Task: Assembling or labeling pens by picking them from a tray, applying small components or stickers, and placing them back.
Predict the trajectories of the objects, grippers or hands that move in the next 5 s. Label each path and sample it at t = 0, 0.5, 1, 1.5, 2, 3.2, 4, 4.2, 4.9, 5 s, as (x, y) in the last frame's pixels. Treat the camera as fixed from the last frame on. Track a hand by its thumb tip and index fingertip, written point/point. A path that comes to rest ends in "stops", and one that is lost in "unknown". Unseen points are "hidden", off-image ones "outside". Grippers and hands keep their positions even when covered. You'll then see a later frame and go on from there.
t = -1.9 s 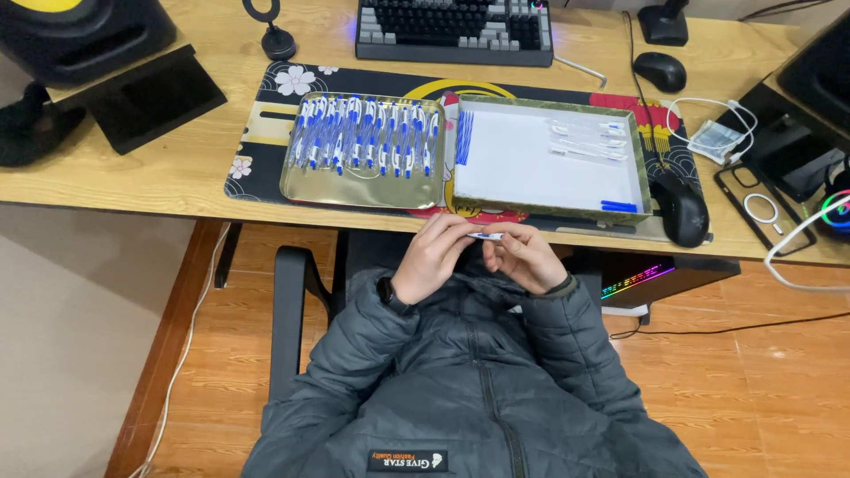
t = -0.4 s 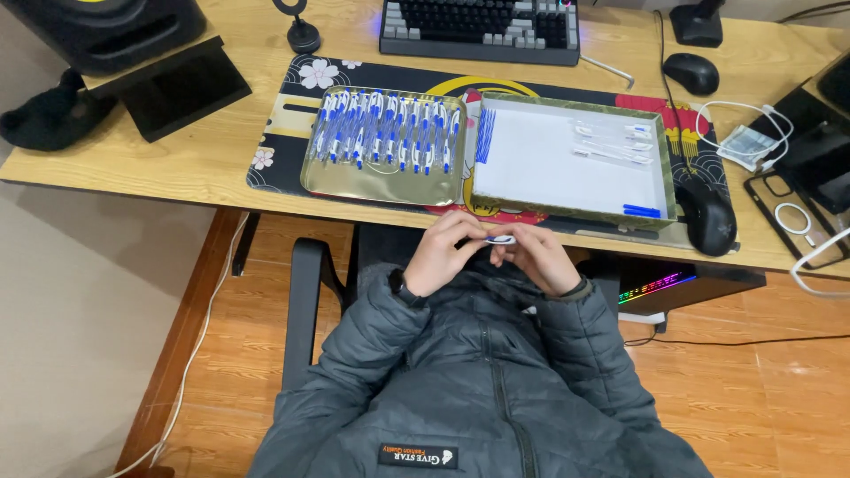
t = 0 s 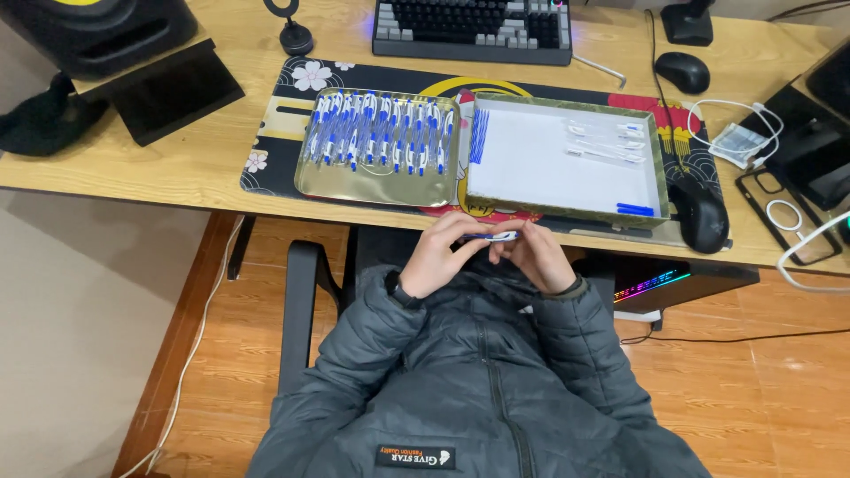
right hand: (527, 222)/(493, 228) (519, 236)/(501, 243) (523, 233)/(495, 228) (526, 235)/(508, 225) (530, 248)/(515, 242) (533, 233)/(524, 240) (534, 229)/(523, 226) (528, 229)/(525, 222) (525, 232)/(517, 227) (526, 241)/(518, 237)

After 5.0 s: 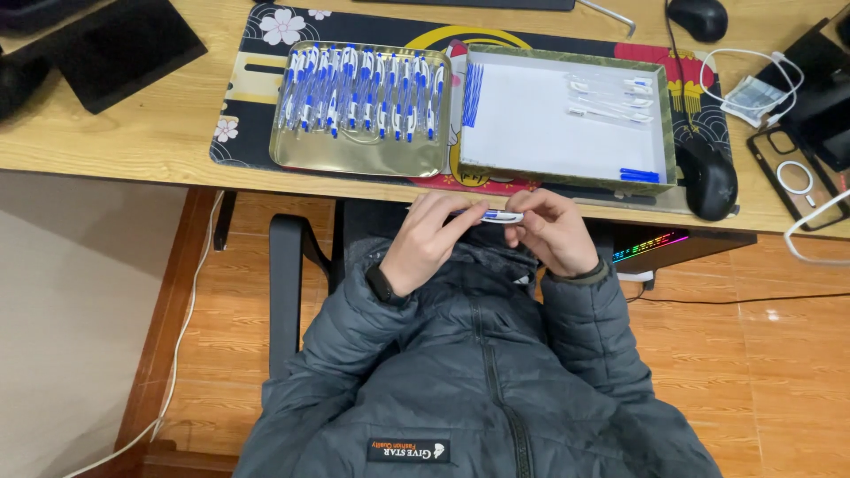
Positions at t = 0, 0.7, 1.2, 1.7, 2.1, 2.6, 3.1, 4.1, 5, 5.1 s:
blue and white retractable pen: (485, 215) (482, 213) (485, 211) (491, 215) (487, 213) (397, 120) (394, 76) hidden hidden hidden
clear pen barrel with white clip: (608, 117) (608, 117) (608, 117) (608, 117) (608, 117) (608, 117) (608, 117) (614, 128) (453, 207) (461, 207)
left hand: (475, 218)/(488, 205) (481, 217)/(485, 197) (480, 215)/(486, 191) (493, 222)/(502, 200) (482, 218)/(488, 198) (396, 129)/(395, 118) (392, 86)/(390, 76) (441, 178)/(452, 167) (451, 181)/(459, 193) (459, 184)/(467, 174)
right hand: (525, 213)/(516, 209) (522, 212)/(504, 201) (516, 214)/(508, 195) (535, 207)/(510, 198) (517, 228)/(505, 199) (538, 188)/(531, 170) (541, 188)/(533, 179) (617, 129)/(616, 115) (507, 155)/(501, 147) (501, 159)/(498, 147)

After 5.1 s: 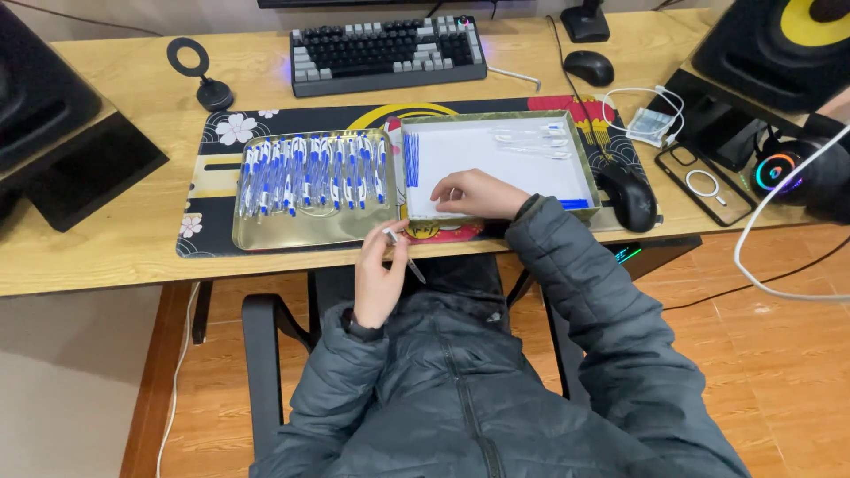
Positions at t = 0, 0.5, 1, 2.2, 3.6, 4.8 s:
clear pen barrel with white clip: (405, 258) (413, 262) (406, 251) (391, 249) (384, 246) (394, 261)
thin blue ink refill: hidden hidden hidden hidden (439, 175) (434, 215)
left hand: (401, 238)/(406, 227) (416, 245)/(416, 246) (422, 250)/(417, 251) (405, 244)/(403, 236) (403, 242)/(399, 222) (416, 250)/(416, 233)
right hand: (438, 209)/(434, 199) (423, 220)/(419, 212) (435, 211)/(435, 205) (430, 225)/(419, 215) (439, 185)/(437, 186) (445, 205)/(458, 179)

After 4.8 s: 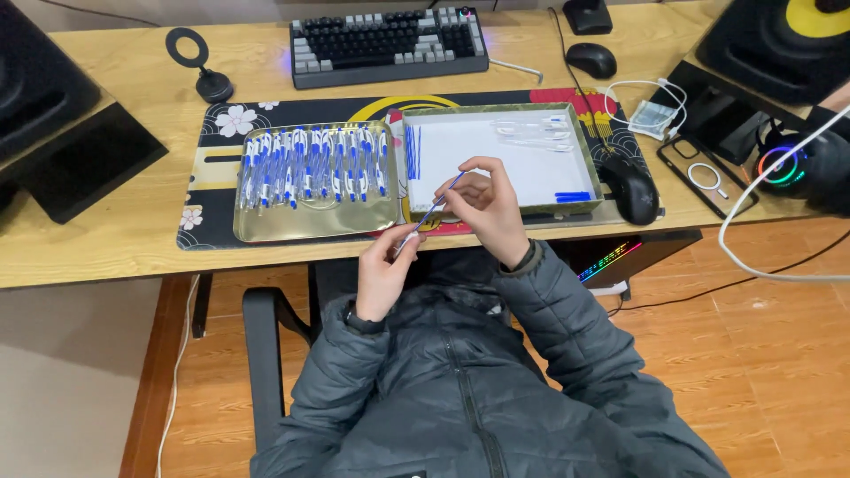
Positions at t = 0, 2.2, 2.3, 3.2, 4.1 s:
clear pen barrel with white clip: (397, 251) (404, 251) (398, 244) (375, 176) (424, 269)
blue pen push button: hidden hidden hidden (578, 199) (479, 231)
left hand: (418, 240)/(418, 224) (421, 242)/(423, 235) (413, 237)/(417, 229) (330, 155)/(337, 141) (452, 259)/(453, 244)
right hand: (448, 194)/(461, 168) (645, 385)/(615, 317) (557, 236)/(537, 199) (557, 201)/(553, 192) (486, 221)/(485, 212)

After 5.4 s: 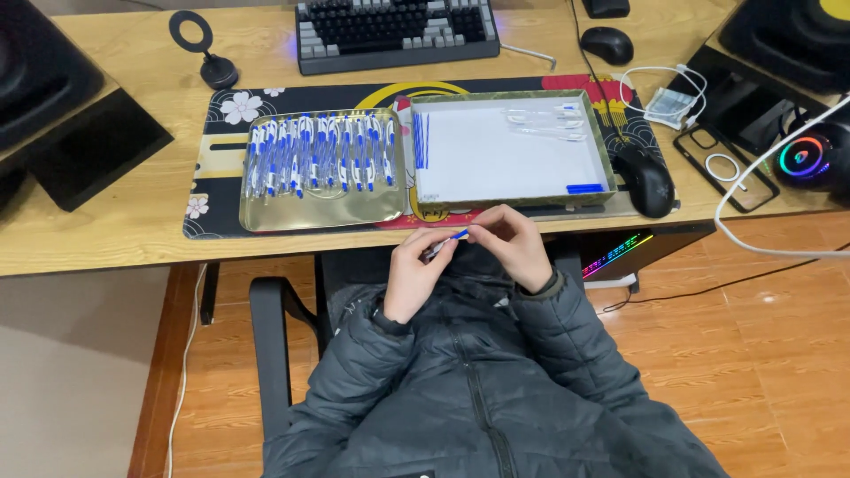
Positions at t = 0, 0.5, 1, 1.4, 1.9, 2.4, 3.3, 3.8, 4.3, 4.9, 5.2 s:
clear pen barrel with white clip: (434, 250) (431, 255) (432, 263) (429, 264) (424, 266) (417, 243) (414, 236) (423, 252) (433, 258) (422, 264) (406, 260)
blue pen push button: (460, 236) (438, 221) (427, 220) (427, 229) (426, 226) (426, 224) (415, 211) (419, 209) hidden hidden hidden
large black wired mouse: (645, 181) (638, 175) (634, 171) (631, 172) (633, 173) (634, 173) (627, 148) (624, 148) stops
left hand: (455, 240)/(459, 230) (438, 238)/(435, 211) (428, 232)/(425, 204) (428, 232)/(430, 221) (429, 233)/(432, 225) (432, 235)/(424, 211) (410, 221)/(427, 207) (423, 228)/(416, 199) (433, 238)/(423, 217) (413, 233)/(414, 224) (402, 223)/(409, 211)
right hand: (471, 230)/(473, 225) (613, 157)/(605, 160) (626, 177)/(641, 152) (622, 179)/(633, 154) (623, 178)/(632, 155) (622, 179)/(634, 155) (619, 155)/(629, 131) stops

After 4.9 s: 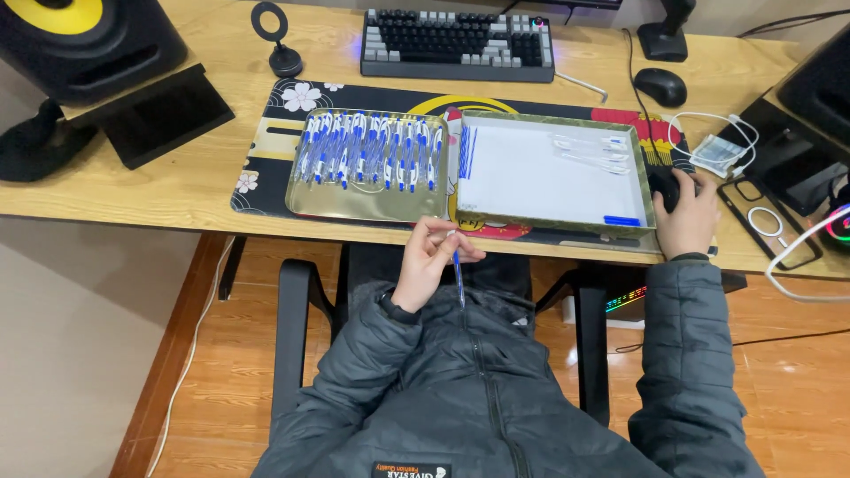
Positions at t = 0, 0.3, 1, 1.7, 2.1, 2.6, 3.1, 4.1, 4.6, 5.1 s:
clear pen barrel with white clip: (458, 270) (442, 263) (439, 246) (472, 222) (471, 224) (367, 125) (392, 138) hidden hidden hidden
clear pen barrel with white clip: (592, 165) (592, 165) (592, 165) (592, 165) (592, 165) (592, 165) (592, 165) (587, 160) (464, 211) (440, 226)
blue pen push button: hidden hidden (422, 211) (435, 190) (442, 196) (365, 96) hidden hidden hidden hidden
left hand: (455, 238)/(456, 230) (444, 227)/(452, 217) (435, 223)/(440, 215) (434, 192)/(473, 179) (472, 212)/(494, 219) (373, 133)/(366, 117) (384, 140)/(394, 142) (480, 258)/(489, 246) (450, 227)/(455, 213) (422, 214)/(431, 212)
right hand: (660, 194)/(675, 172) (660, 195)/(678, 169) (719, 183)/(733, 172) (495, 246)/(488, 233) (494, 247)/(479, 242) (538, 241)/(528, 218) (583, 231)/(593, 189) (589, 170)/(586, 150) (485, 218)/(480, 203) (467, 210)/(468, 198)

